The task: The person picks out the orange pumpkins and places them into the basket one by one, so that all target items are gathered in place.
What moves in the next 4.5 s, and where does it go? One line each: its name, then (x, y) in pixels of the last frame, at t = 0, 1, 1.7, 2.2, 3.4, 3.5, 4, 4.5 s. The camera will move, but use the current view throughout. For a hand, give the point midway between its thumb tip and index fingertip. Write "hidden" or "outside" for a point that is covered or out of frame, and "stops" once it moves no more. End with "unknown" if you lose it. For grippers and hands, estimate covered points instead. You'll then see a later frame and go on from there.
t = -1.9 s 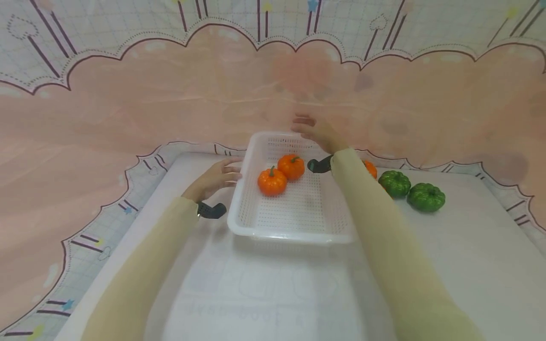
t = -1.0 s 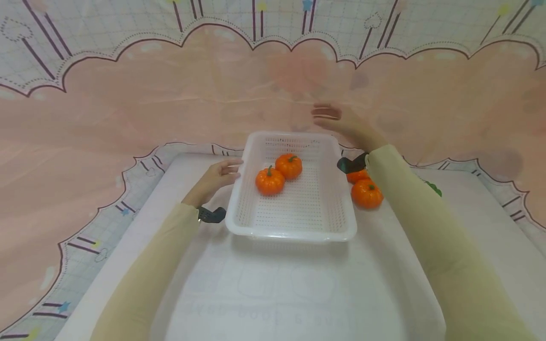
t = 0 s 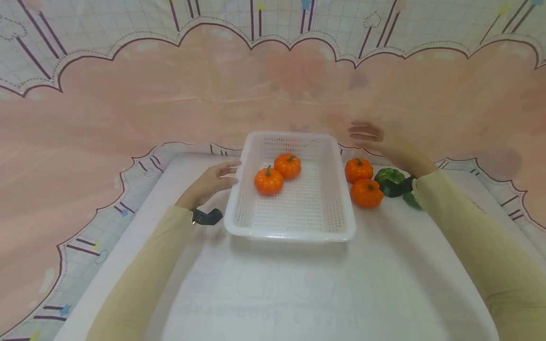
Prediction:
right hand: (345, 132) (368, 172) (369, 181) (368, 184) (365, 190) stops

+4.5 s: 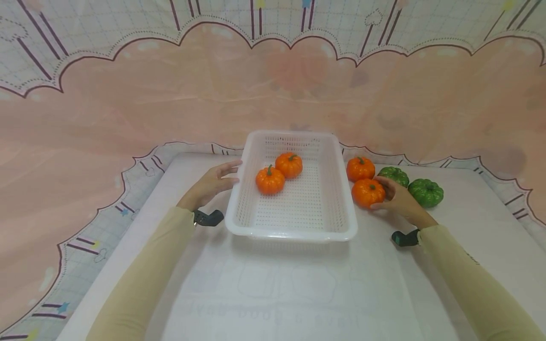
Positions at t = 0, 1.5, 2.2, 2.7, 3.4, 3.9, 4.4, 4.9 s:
small orange pumpkin: (368, 193) (368, 196) (376, 186) (381, 166) hidden hidden (305, 176) (288, 185)
right hand: (366, 191) (369, 194) (378, 184) (382, 165) unknown

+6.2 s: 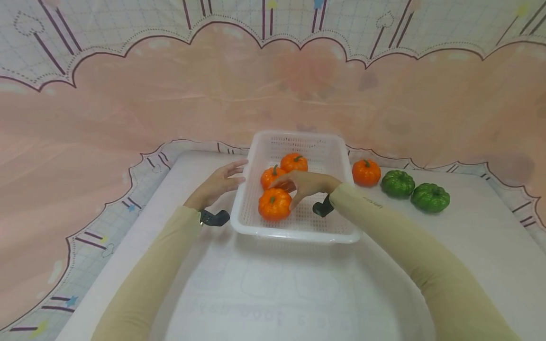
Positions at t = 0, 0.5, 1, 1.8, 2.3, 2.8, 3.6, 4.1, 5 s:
right hand: (272, 199) (270, 202) (271, 204) (270, 203) (271, 202) (270, 202) (270, 188) (274, 172) (311, 144)

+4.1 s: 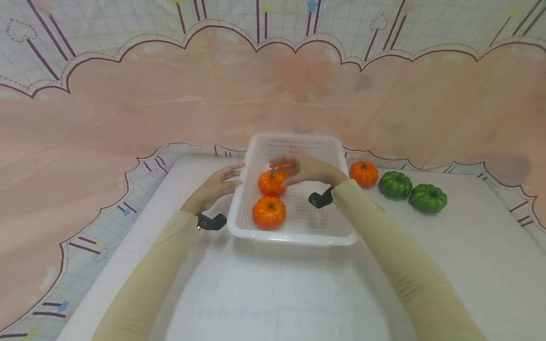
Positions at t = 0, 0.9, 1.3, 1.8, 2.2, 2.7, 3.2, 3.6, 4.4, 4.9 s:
right hand: (270, 174) (307, 146) (330, 141) (350, 142) (358, 149) (361, 158) (359, 160) (358, 161) (358, 166) (354, 171)

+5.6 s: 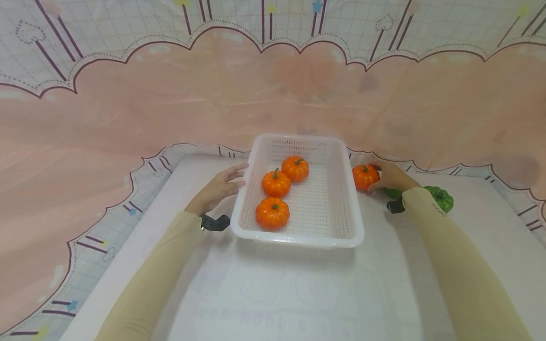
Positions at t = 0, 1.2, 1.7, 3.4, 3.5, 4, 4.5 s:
small orange pumpkin: (366, 178) (366, 171) (371, 161) hidden hidden hidden (312, 173)
right hand: (360, 178) (361, 167) (367, 159) unknown

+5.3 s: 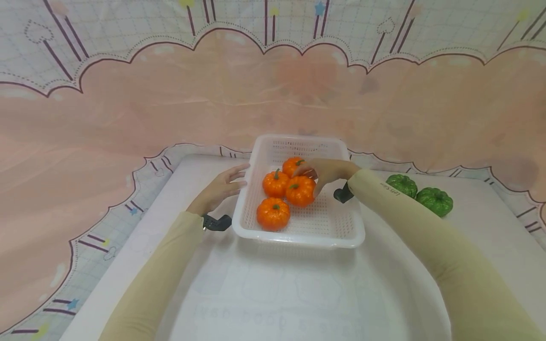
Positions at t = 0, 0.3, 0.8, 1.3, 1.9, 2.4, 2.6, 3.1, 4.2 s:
right hand: (296, 188) (295, 191) (297, 192) (296, 194) (299, 193) (298, 195) (298, 195) (300, 187) (314, 153)

